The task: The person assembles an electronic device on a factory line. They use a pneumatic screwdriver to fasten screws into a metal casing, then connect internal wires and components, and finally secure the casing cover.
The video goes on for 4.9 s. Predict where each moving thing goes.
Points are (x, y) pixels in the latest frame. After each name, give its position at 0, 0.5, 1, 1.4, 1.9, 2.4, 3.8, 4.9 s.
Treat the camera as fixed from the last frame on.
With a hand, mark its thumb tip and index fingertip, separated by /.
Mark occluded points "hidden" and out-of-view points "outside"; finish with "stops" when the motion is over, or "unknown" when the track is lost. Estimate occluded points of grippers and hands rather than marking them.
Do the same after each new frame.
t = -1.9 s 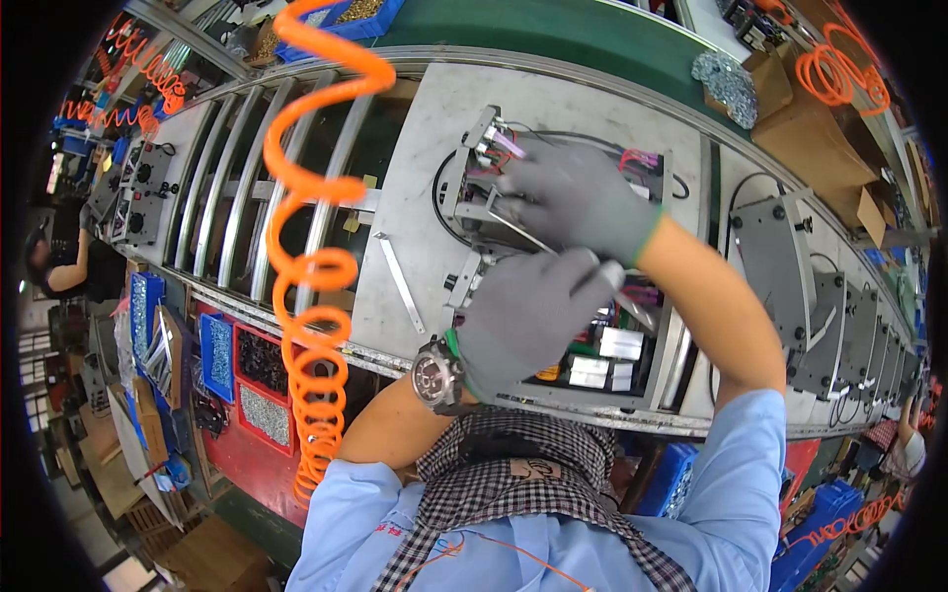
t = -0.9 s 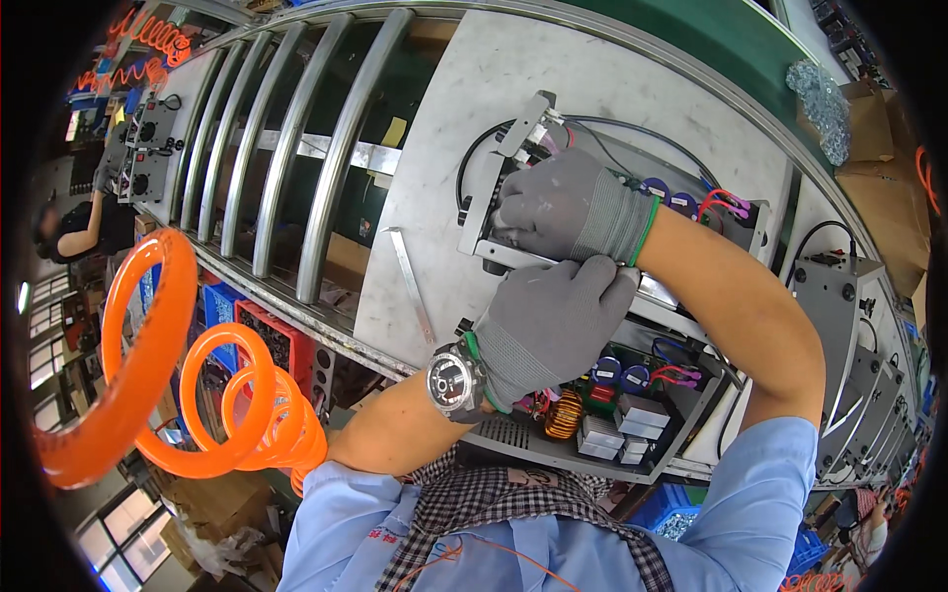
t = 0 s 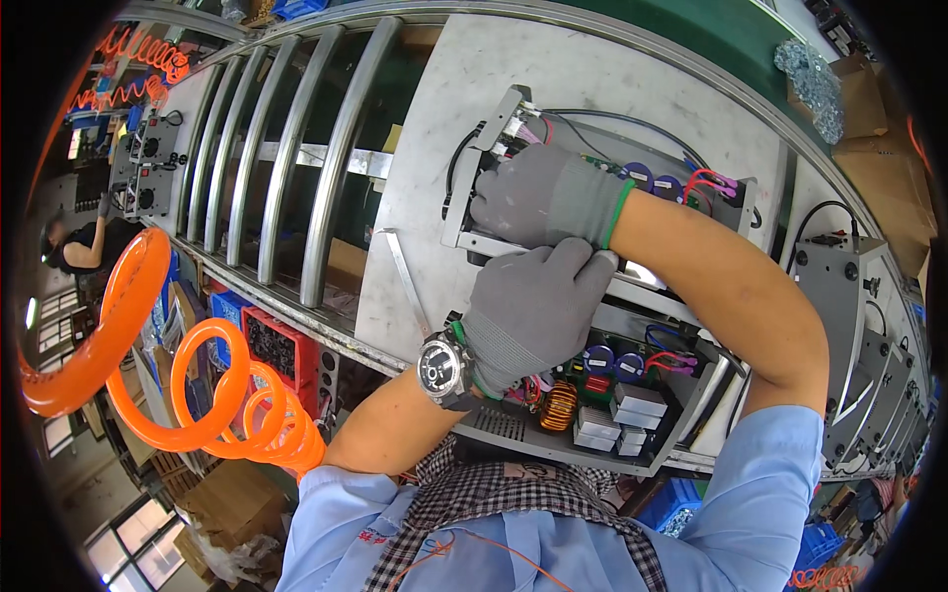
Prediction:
flat metal strip: (592, 275) (603, 282) (592, 230) stops
flat metal strip: (407, 281) (407, 281) (402, 283) (398, 285) (393, 287) (397, 248) (520, 479) (538, 434)
grey casing with circuit board: (615, 200) (615, 200) (620, 192) (612, 175) (588, 220) stops
left hand: (571, 302)/(604, 256) (576, 302)/(607, 259) (586, 193)/(581, 165) (554, 142)/(561, 121) (383, 298)/(398, 273) (395, 252)/(402, 238) (524, 483)/(539, 481) (557, 441)/(577, 420)
right hand: (504, 213)/(505, 202) (499, 220)/(506, 207) (809, 292)/(812, 275) (682, 523)/(692, 517) (716, 504)/(716, 505) (693, 499)/(711, 479) (515, 392)/(505, 377) (483, 374)/(479, 368)

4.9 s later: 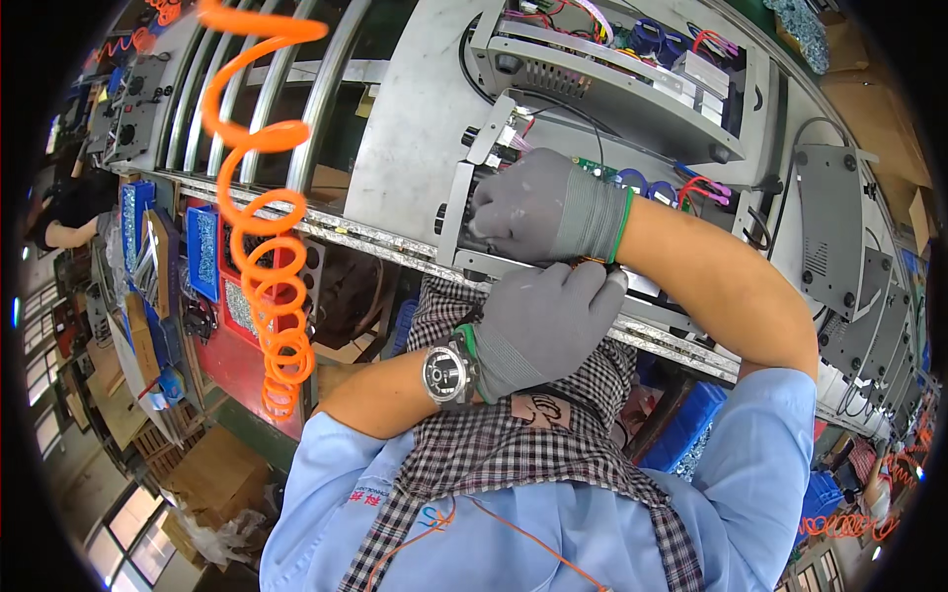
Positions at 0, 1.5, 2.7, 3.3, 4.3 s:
left hand: (588, 309)/(611, 278) (578, 308)/(603, 272) (577, 303)/(600, 274) (566, 301)/(598, 272) (579, 307)/(596, 274)
right hand: (498, 234)/(493, 228) (487, 225)/(483, 210) (486, 223)/(481, 207) (483, 220)/(482, 207) (490, 224)/(487, 209)

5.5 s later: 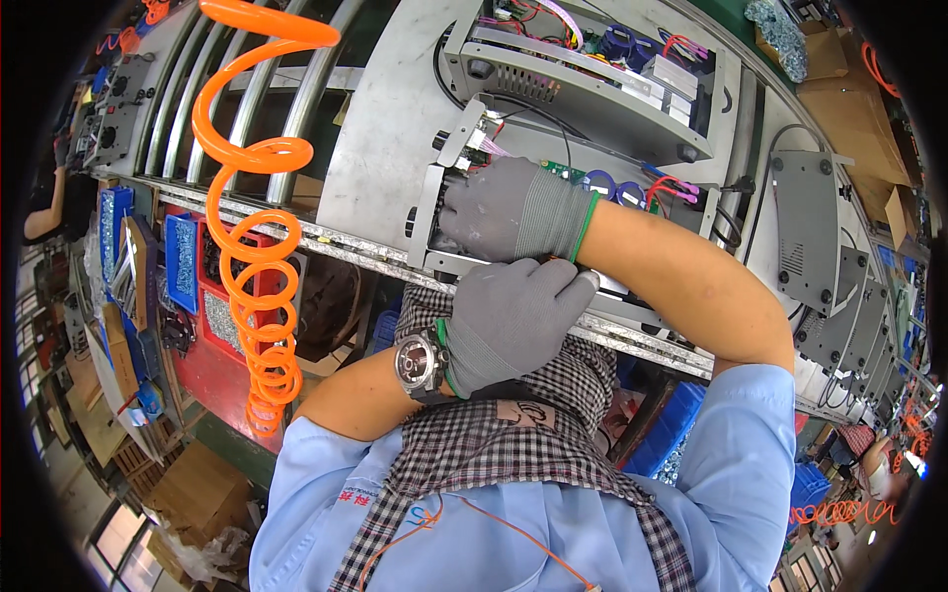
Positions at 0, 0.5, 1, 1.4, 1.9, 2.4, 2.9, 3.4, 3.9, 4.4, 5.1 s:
flat metal strip: (542, 287) (542, 285) (542, 287) (544, 285) (532, 281) (518, 242) hidden hidden hidden hidden hidden
grey casing with circuit board: (588, 75) (588, 75) (588, 75) (588, 75) (588, 75) (588, 75) (588, 75) (225, 42) (152, 63) (177, 30) (177, 30)
grey casing with circuit board: (567, 222) (567, 222) (567, 222) (567, 222) (567, 222) (567, 222) (567, 222) (189, 160) (112, 156) (117, 104) (117, 104)
white pallet board: (541, 141) (541, 141) (541, 141) (541, 141) (541, 141) (539, 121) (528, 97) (253, 94) (183, 88) (191, 66) (191, 66)
white pallet board: (807, 252) (807, 252) (807, 252) (807, 252) (807, 252) (807, 252) (807, 252) (807, 252) (807, 252) (794, 265) (697, 206)
empty grey casing with cord: (806, 229) (806, 229) (806, 229) (806, 229) (806, 229) (806, 229) (806, 229) (806, 229) (806, 229) (806, 229) (679, 89)
empty grey casing with cord: (835, 311) (835, 311) (835, 311) (835, 311) (835, 311) (835, 311) (835, 311) (835, 311) (835, 311) (835, 311) (771, 185)
left hand: (549, 310)/(584, 280) (552, 308)/(583, 280) (558, 310)/(580, 281) (551, 306)/(579, 279) (549, 282)/(559, 264) (537, 248)/(541, 223) (419, 226)/(383, 177) (388, 174)/(360, 152) (259, 133)/(245, 132) (700, 285)/(720, 264) (619, 41)/(613, 28)
right hand: (471, 231)/(467, 218) (468, 231)/(467, 218) (466, 230)/(463, 216) (462, 230)/(465, 216) (447, 213)/(447, 200) (645, 287)/(671, 287) (559, 251)/(595, 260) (519, 257)/(523, 236) (722, 315)/(735, 321) (682, 327)/(692, 337) (745, 214)/(755, 189)

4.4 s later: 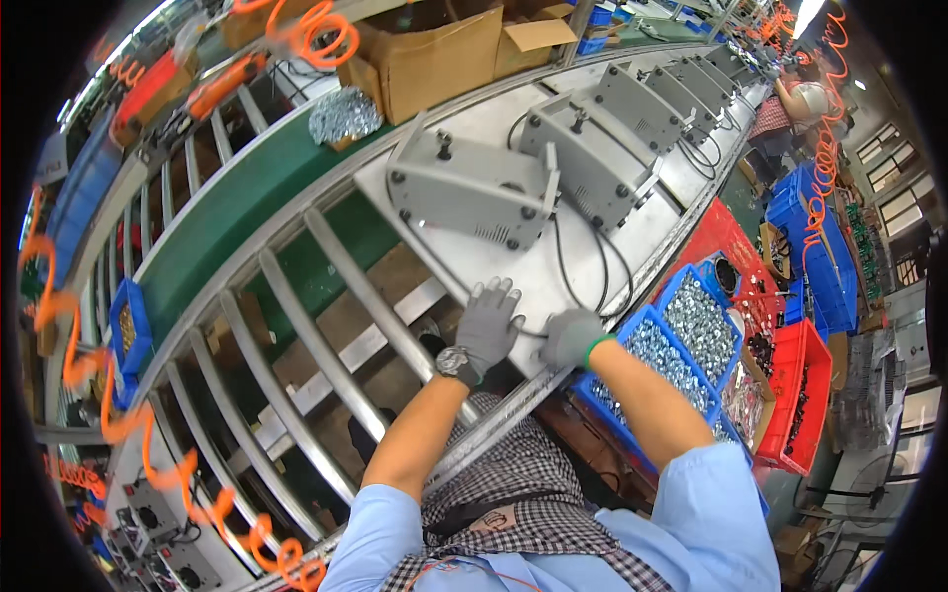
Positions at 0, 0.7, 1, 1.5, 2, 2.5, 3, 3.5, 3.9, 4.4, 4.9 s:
white pallet board: (511, 229) (429, 311) (429, 311) (379, 352) (374, 349) stops
empty grey casing with cord: (471, 189) (321, 303) (356, 367) (371, 445) (371, 445) (371, 445) (371, 445) (371, 445) (371, 445) (357, 450) (385, 439)
empty grey casing with cord: (585, 155) (445, 215) (355, 229) (333, 307) (313, 319) (324, 336) (327, 338) (324, 340) (327, 338) (317, 342) (317, 342)
left hand: (512, 320)/(503, 291) (277, 328)/(271, 321) (387, 392)/(376, 386) (408, 518)/(394, 509) (447, 455)/(442, 443) (313, 526)/(289, 517) (387, 320)/(380, 305) (382, 320)/(383, 319) (366, 299)/(357, 300) (446, 393)/(438, 387) (401, 399)/(412, 394)
right hand: (537, 354)/(560, 340) (452, 266)/(440, 238) (397, 245)/(376, 232) (386, 309)/(370, 292) (348, 322)/(339, 304) (374, 356)/(372, 344) (408, 276)/(404, 266) (372, 301)/(380, 280) (428, 345)/(428, 317) (445, 391)/(445, 364) (417, 423)/(410, 384)

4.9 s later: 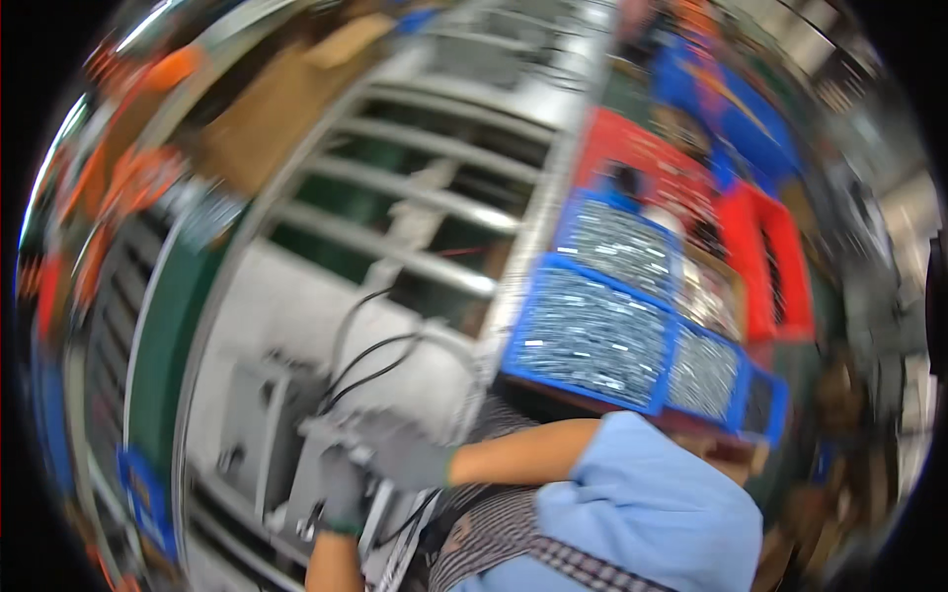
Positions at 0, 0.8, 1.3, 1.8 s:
empty grey casing with cord: (338, 481) (347, 463) (319, 486) (319, 486)
empty grey casing with cord: (264, 429) (264, 429) (264, 429) (273, 410)
red-handled brush: hidden (702, 173) (747, 207) (263, 301)
left hand: (352, 436)/(362, 427) (363, 450)/(351, 433) (268, 379)/(256, 360) (297, 352)/(301, 347)
right hand: (367, 455)/(350, 421) (688, 165)/(687, 176) (698, 174)/(679, 178) (259, 322)/(269, 320)

